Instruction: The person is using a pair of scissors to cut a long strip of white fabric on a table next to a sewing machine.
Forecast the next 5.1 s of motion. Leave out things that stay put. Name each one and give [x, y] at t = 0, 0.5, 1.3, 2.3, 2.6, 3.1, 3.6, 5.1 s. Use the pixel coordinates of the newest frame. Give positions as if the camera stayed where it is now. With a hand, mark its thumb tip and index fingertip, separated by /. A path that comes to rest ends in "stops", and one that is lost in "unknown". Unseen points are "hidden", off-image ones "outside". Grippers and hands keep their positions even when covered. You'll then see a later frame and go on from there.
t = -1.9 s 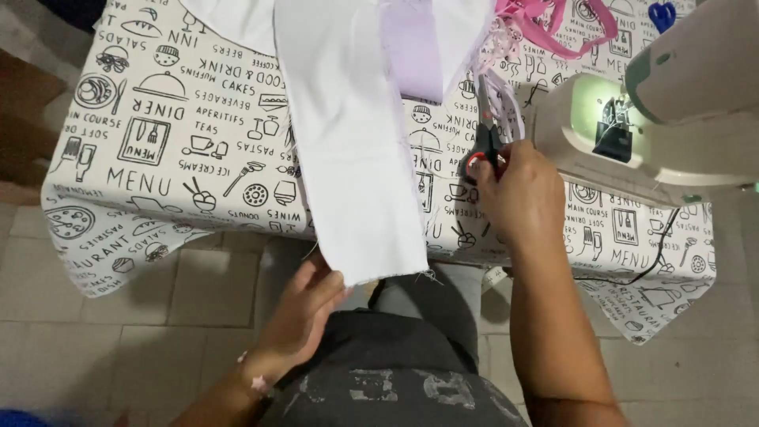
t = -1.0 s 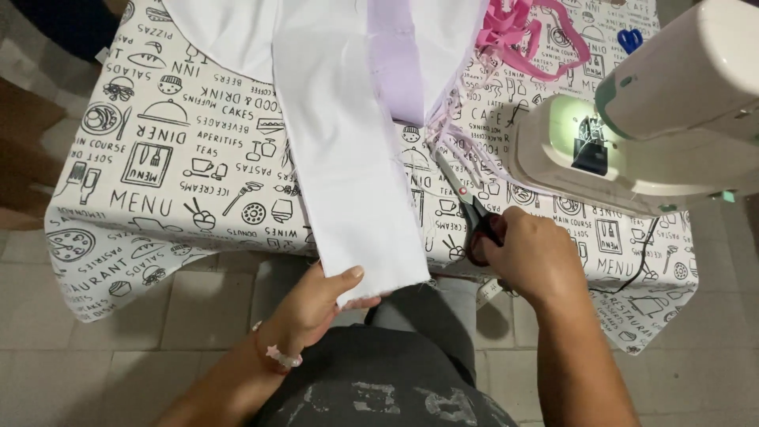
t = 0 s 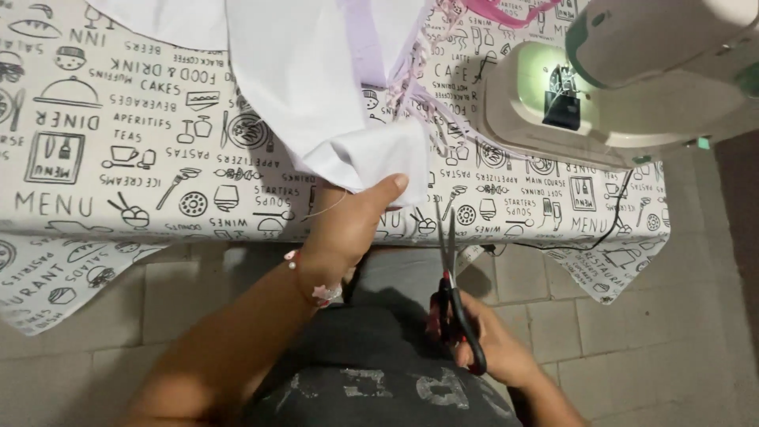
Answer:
black and red scissors: [448, 282] [448, 263] [449, 260] [457, 289] [454, 289] [456, 279] [459, 275] [449, 245]
long white fabric strip: [320, 101] [337, 105] [343, 106] [366, 153] [372, 156] [375, 151] [378, 141] [373, 130]
left hand: [401, 178]/[381, 140] [428, 188]/[415, 139] [435, 196]/[424, 154] [356, 206]/[397, 210] [367, 243]/[374, 237] [363, 226]/[374, 222] [360, 237]/[366, 238] [387, 240]/[389, 241]
right hand: [468, 357]/[432, 312] [454, 336]/[429, 299] [424, 310]/[440, 302] [438, 332]/[466, 329] [448, 342]/[443, 326] [434, 333]/[442, 311] [444, 324]/[444, 307] [424, 288]/[445, 289]

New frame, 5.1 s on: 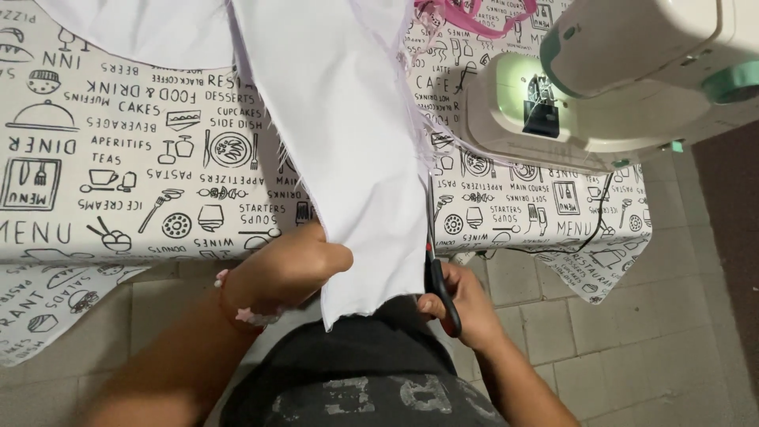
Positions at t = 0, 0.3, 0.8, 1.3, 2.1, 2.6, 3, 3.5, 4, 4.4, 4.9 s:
long white fabric strip: [346, 148] [348, 152] [349, 162] [349, 160] [354, 159] [357, 162] [358, 160] [356, 162] [352, 161] [361, 167] [360, 165]
left hand: [368, 256]/[370, 256] [312, 185]/[369, 179] [346, 239]/[383, 200] [341, 252]/[371, 214] [327, 244]/[338, 256] [328, 249]/[345, 261] [315, 261]/[347, 269] [327, 277]/[355, 270] [307, 185]/[368, 164] [358, 242]/[383, 215] [340, 257]/[349, 251]
right hand: [410, 299]/[430, 298] [411, 307]/[432, 307] [424, 312]/[421, 293] [407, 309]/[418, 297] [406, 302]/[416, 291] [406, 295]/[416, 290] [413, 286]/[423, 284] [416, 285]/[423, 285] [407, 305]/[423, 300] [415, 318]/[411, 297] [414, 313]/[411, 297]

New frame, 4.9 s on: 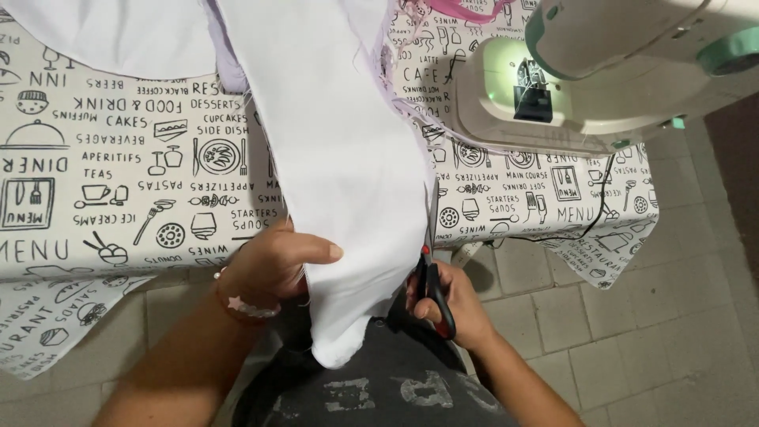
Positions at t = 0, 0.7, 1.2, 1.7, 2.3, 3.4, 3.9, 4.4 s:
left hand: [332, 259]/[341, 252] [338, 270]/[348, 265] [332, 290]/[360, 264] [305, 276]/[368, 248] [339, 248]/[371, 215] [343, 263]/[363, 256] [346, 271]/[367, 265] [321, 215]/[355, 221]
right hand: [411, 310]/[409, 293] [415, 304]/[409, 283] [413, 296]/[413, 284] [405, 291]/[417, 292] [421, 309]/[404, 275] [408, 298]/[424, 294] [408, 283]/[423, 284] [407, 302]/[429, 298]

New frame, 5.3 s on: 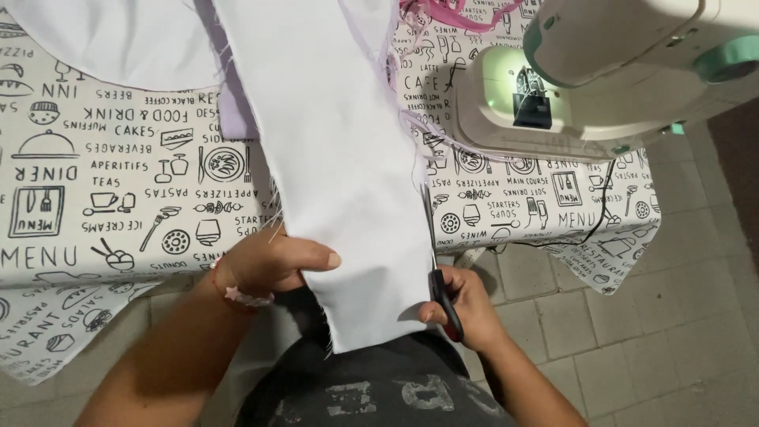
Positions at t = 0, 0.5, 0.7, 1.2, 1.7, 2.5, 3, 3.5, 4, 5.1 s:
black and red scissors: [435, 263] [431, 255] [432, 256] [431, 261] [429, 261] [430, 253] [433, 247] [431, 251] [430, 245] [435, 256]
long white fabric strip: [344, 172] [344, 175] [343, 176] [344, 177] [346, 177] [349, 175] [347, 177] [347, 175] [351, 175] [351, 187]
left hand: [334, 268]/[354, 245] [347, 269]/[358, 251] [344, 275]/[355, 254] [349, 276]/[360, 252] [334, 266]/[371, 229] [359, 270]/[366, 247] [359, 276]/[369, 254] [352, 283]/[365, 259] [346, 277]/[362, 261] [329, 247]/[346, 231]
right hand: [412, 309]/[436, 301] [413, 302]/[432, 291] [409, 299]/[434, 297] [404, 313]/[421, 296] [407, 308]/[437, 308] [409, 297]/[428, 294] [418, 293]/[419, 279] [417, 301]/[413, 285] [408, 291]/[415, 285] [418, 312]/[407, 281]

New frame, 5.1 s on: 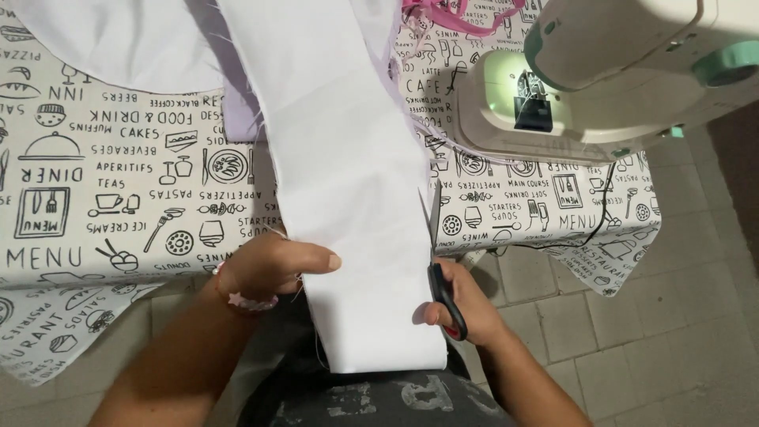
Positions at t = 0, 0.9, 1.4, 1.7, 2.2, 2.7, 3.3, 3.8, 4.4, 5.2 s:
left hand: [329, 249]/[346, 233] [330, 260]/[351, 244] [333, 269]/[357, 253] [336, 272]/[360, 251] [328, 281]/[355, 246] [282, 209]/[348, 167] [324, 243]/[347, 218] [324, 244]/[345, 218] [325, 246]/[347, 224] [307, 253]/[315, 246]
right hand: [417, 314]/[406, 283] [413, 301]/[431, 294] [413, 296]/[433, 291] [405, 295]/[431, 295] [420, 293]/[429, 287] [401, 294]/[427, 296] [433, 311]/[418, 290] [416, 303]/[425, 294] [412, 298]/[429, 287] [406, 296]/[431, 289]

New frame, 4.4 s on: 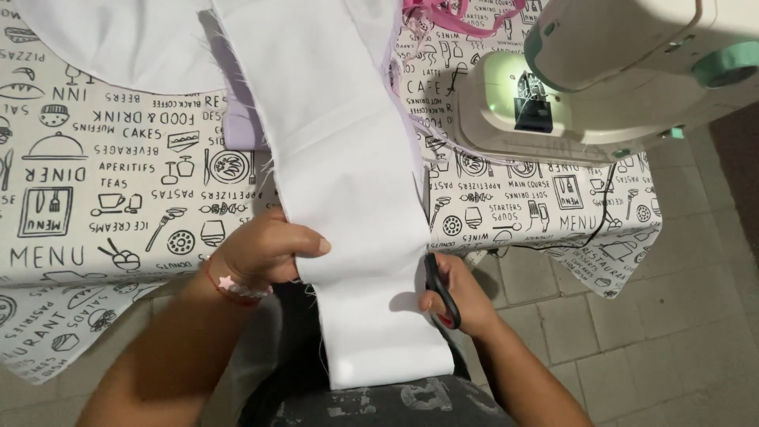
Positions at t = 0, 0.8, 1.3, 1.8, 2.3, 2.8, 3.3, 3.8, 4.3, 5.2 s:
black and red scissors: [429, 249] [429, 250] [433, 244] [432, 243] [431, 239] [428, 252] [429, 258] [428, 258] [432, 253] [427, 267]
left hand: [325, 246]/[347, 224] [307, 254]/[315, 246] [318, 261]/[320, 256] [326, 264]/[327, 263] [336, 287]/[350, 262] [250, 186]/[356, 164] [345, 258]/[374, 222] [352, 265]/[381, 229] [361, 266]/[377, 246] [247, 207]/[305, 130]
right hand: [412, 299]/[429, 288] [406, 297]/[431, 290] [411, 288]/[401, 274] [408, 287]/[416, 282] [410, 286]/[402, 276] [406, 301]/[425, 298] [417, 314]/[414, 292] [405, 312]/[416, 297] [409, 309]/[417, 292] [417, 317]/[439, 303]

